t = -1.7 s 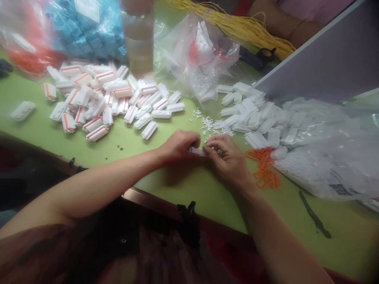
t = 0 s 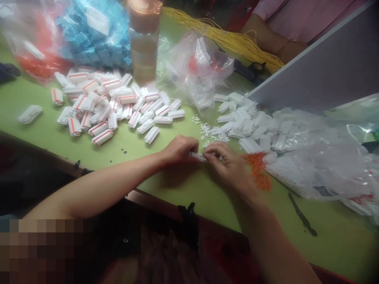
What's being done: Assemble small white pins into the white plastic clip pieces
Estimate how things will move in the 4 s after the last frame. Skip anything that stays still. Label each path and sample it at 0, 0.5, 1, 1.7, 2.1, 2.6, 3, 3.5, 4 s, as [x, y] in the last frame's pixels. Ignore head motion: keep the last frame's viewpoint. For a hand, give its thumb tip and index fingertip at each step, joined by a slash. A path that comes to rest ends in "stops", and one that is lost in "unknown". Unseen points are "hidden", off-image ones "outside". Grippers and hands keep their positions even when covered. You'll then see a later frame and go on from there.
right hand: [206, 154]/[205, 156] [201, 158]/[199, 157] [205, 140]/[203, 139] [209, 142]/[208, 143] [208, 143]/[206, 144] [205, 145]/[204, 146] [208, 145]/[205, 145] [206, 142]/[203, 145] [204, 145]/[203, 148]

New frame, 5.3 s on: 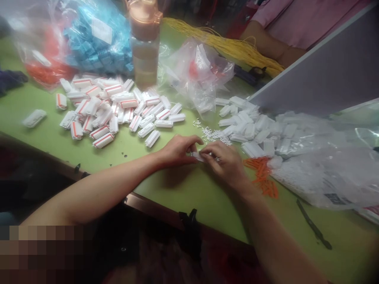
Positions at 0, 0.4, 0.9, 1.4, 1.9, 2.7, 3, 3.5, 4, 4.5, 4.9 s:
left hand: [199, 161]/[201, 147] [199, 161]/[201, 147] [196, 162]/[193, 155] stops
right hand: [203, 153]/[201, 155] [200, 156]/[199, 156] [202, 148]/[201, 149] [208, 151]/[206, 154] [200, 154]/[199, 156] [206, 148]/[205, 148] [213, 149]/[212, 151] [225, 171]/[222, 168] [221, 161]/[219, 162] [212, 159]/[210, 159] [213, 159]/[211, 158]

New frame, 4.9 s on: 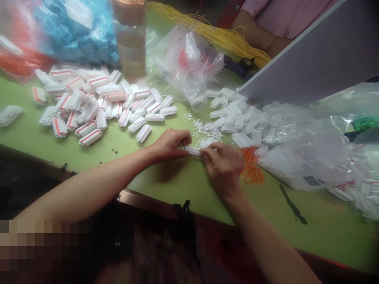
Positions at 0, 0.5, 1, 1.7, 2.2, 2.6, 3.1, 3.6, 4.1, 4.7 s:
white plastic clip piece: [192, 151] [194, 150] [193, 151] [187, 143] [189, 150] stops
left hand: [188, 155]/[186, 146] [187, 154]/[187, 147] [187, 154]/[187, 146] [182, 146]/[184, 142] [184, 153]/[187, 148] stops
right hand: [204, 151]/[202, 151] [223, 155]/[221, 154] [221, 156]/[219, 158] [215, 155]/[214, 155] [212, 153]/[211, 155] [210, 154]/[210, 154] [202, 151]/[200, 152] [197, 155]/[195, 152] [216, 153]/[214, 154] [207, 152]/[207, 155]

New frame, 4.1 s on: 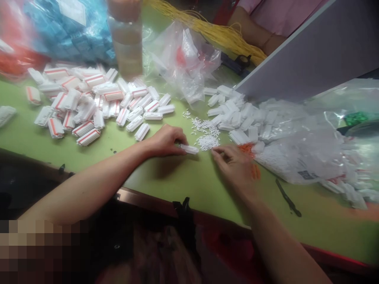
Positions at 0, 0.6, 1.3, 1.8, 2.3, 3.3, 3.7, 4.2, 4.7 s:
right hand: [214, 150]/[213, 152] [206, 149]/[206, 152] [195, 155]/[191, 151] [208, 151]/[207, 152] [207, 152]/[207, 153] [195, 150]/[196, 152] [195, 147]/[196, 150] [194, 154]/[191, 149] [202, 142]/[200, 143]

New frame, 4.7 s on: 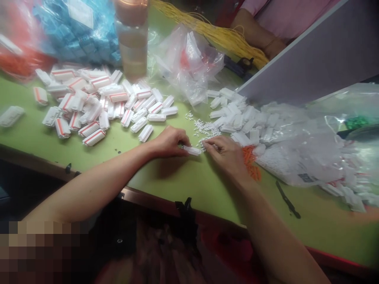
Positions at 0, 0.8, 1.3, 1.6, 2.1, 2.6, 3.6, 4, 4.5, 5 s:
right hand: [204, 144]/[203, 145] [199, 145]/[199, 147] [200, 148]/[199, 150] [198, 150]/[196, 151] [195, 155]/[191, 153] [195, 145]/[193, 145] [191, 151]/[189, 152] [190, 156]/[186, 154] [202, 146]/[202, 148] [204, 144]/[201, 146]

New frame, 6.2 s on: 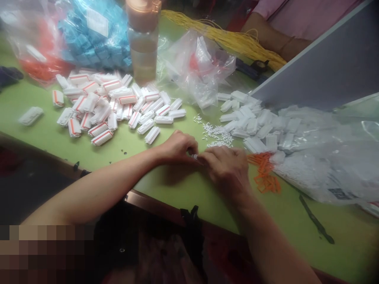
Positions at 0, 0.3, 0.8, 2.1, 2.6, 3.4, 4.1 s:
white plastic clip piece: [195, 156] [199, 158] [203, 159] [196, 155] [200, 156] stops
left hand: [202, 165]/[193, 158] [200, 163]/[193, 157] [197, 163]/[193, 156] [200, 160]/[193, 155] stops
right hand: [202, 155]/[202, 158] [206, 160]/[200, 155] [212, 152]/[205, 150] [204, 153]/[202, 155] [211, 155]/[204, 150] [208, 137]/[207, 139] [214, 158]/[212, 159]

